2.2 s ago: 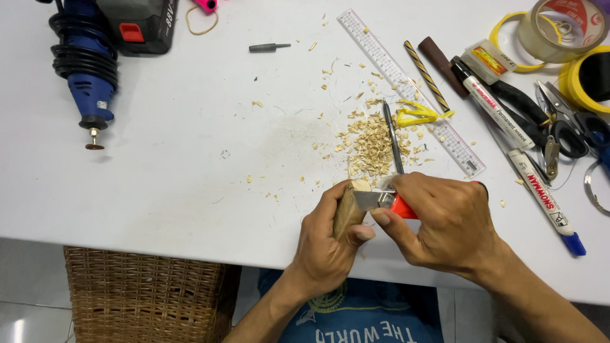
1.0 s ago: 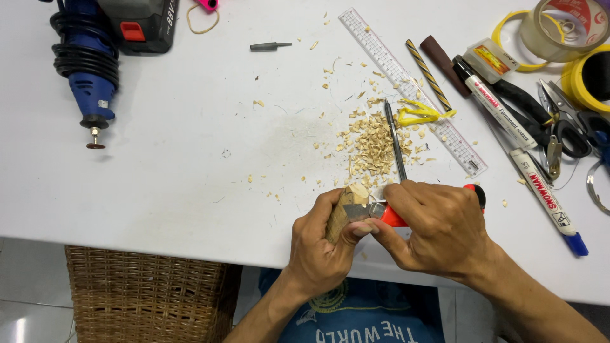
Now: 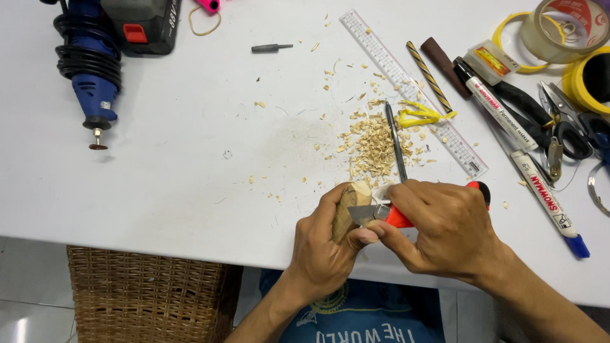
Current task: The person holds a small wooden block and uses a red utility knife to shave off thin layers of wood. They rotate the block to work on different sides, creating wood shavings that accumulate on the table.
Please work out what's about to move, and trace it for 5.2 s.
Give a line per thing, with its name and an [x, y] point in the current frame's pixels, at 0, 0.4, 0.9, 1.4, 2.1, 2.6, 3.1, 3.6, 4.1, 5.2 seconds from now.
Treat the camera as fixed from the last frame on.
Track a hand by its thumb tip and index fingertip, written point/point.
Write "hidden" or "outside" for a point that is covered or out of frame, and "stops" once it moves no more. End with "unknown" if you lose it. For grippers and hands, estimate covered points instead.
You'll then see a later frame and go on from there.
small wooden block: [344, 216] [345, 220] [347, 217] [349, 226] [344, 227] [346, 229] [349, 227] [349, 230] [353, 228] [343, 216]
red utility knife: [403, 213] [403, 215] [417, 207] [403, 220] [405, 214] [401, 221] [405, 217] [406, 219] [424, 208] [426, 181]
left hand: [372, 236]/[348, 184] [367, 235]/[349, 192] [366, 239]/[354, 192] [366, 237]/[366, 192] [366, 227]/[361, 212] [364, 234]/[368, 202] [367, 239]/[365, 213] [383, 249]/[368, 206] [379, 244]/[356, 179] [370, 219]/[344, 171]
right hand: [372, 223]/[391, 205] [369, 228]/[399, 213] [391, 214]/[395, 193] [369, 231]/[389, 209] [376, 221]/[398, 213] [370, 230]/[395, 219] [373, 222]/[396, 219] [376, 228]/[398, 223] [409, 214]/[398, 217] [427, 189]/[415, 198]

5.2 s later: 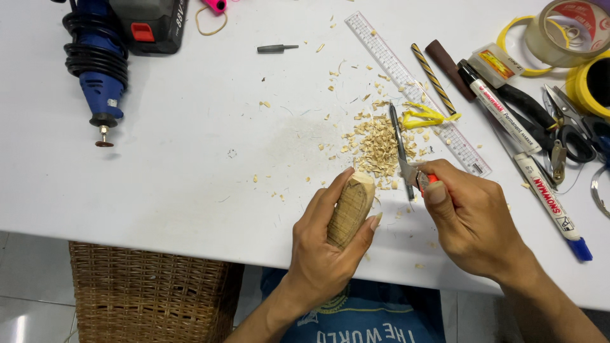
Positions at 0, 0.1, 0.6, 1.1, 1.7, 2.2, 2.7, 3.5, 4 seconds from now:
small wooden block: [348, 215] [347, 214] [347, 201] [365, 198] [378, 183] [384, 182] [364, 184] [319, 174] [330, 169]
red utility knife: [431, 182] [431, 181] [435, 167] [429, 189] [464, 166] [474, 157] [463, 164] [458, 161] [459, 159]
left hand: [374, 219]/[349, 171] [370, 213]/[342, 168] [381, 204]/[324, 159] [362, 197]/[344, 176] [337, 209]/[333, 175] [354, 199]/[351, 180] [339, 198]/[336, 173] [312, 211]/[302, 150] [328, 181]/[326, 167]
right hand: [431, 189]/[419, 199] [427, 185]/[419, 195] [417, 164]/[429, 183] [387, 225]/[374, 174] [418, 195]/[404, 137] [447, 144]/[418, 120] [417, 175]/[402, 136] [420, 162]/[400, 136] [422, 163]/[403, 135]

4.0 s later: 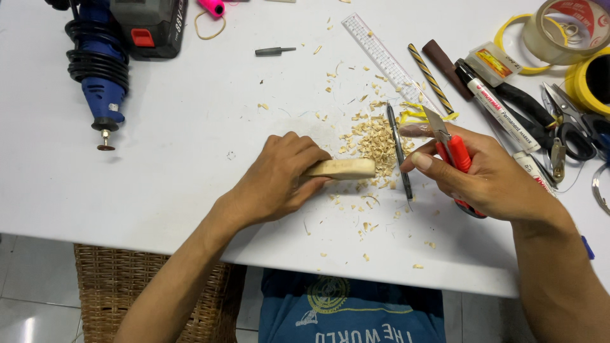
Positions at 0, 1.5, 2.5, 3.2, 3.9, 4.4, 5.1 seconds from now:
small wooden block: [329, 169] [344, 157] [356, 153] [360, 153] [358, 155] [361, 157] [364, 157]
red utility knife: [457, 156] [423, 170] [440, 151] [426, 151] [432, 153] [414, 161] [431, 155]
left hand: [327, 181]/[324, 166] [320, 98]/[370, 154] [372, 149]/[380, 142] [365, 172]/[385, 123] [353, 130]/[383, 137] [330, 114]/[400, 132] [355, 172]/[392, 136]
right hand: [420, 161]/[400, 134] [398, 179]/[394, 140] [412, 154]/[415, 114] [412, 150]/[410, 101] [412, 150]/[410, 105] [392, 165]/[406, 106] [411, 151]/[417, 101]

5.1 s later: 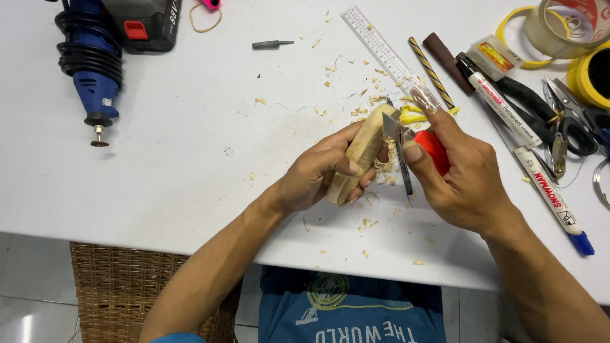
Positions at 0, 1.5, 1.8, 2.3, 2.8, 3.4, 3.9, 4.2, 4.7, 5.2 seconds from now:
small wooden block: [362, 154] [367, 150] [369, 153] [371, 154] [374, 149] [376, 147] [376, 150] [377, 152] [373, 149] [368, 148]
red utility knife: [431, 152] [417, 160] [418, 162] [420, 160] [421, 164] [423, 163] [421, 162] [424, 162] [422, 164] [417, 163]
left hand: [353, 169]/[390, 133] [382, 159]/[387, 106] [390, 178]/[393, 106] [381, 170]/[391, 106] [383, 169]/[378, 107] [385, 167]/[377, 104] [383, 165]/[378, 108] [386, 165]/[382, 114] [384, 165]/[379, 110] [383, 158]/[376, 111]
right hand: [411, 148]/[416, 97] [394, 163]/[408, 101] [395, 166]/[409, 102] [396, 163]/[413, 99] [395, 168]/[415, 103] [394, 164]/[415, 101] [393, 163]/[416, 101] [394, 162]/[421, 98] [396, 162]/[415, 101] [389, 158]/[408, 105]

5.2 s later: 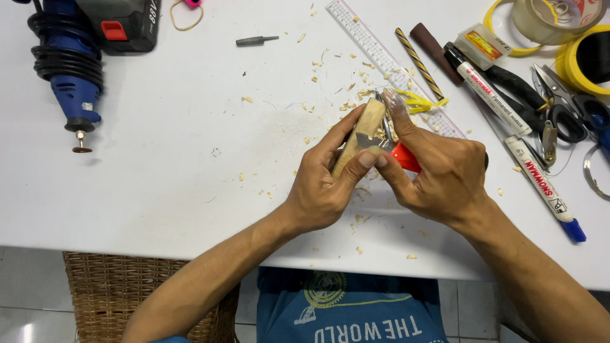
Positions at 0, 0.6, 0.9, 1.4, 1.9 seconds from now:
red utility knife: [406, 157] [413, 145] [423, 136] [403, 154] [407, 159]
left hand: [371, 153]/[363, 106] [380, 152]/[370, 104] [362, 160]/[371, 108] [369, 166]/[373, 105] [374, 162]/[368, 101]
right hand: [378, 152]/[395, 98] [386, 134]/[403, 82] [393, 138]/[415, 69] [383, 156]/[399, 89] [383, 164]/[401, 96]

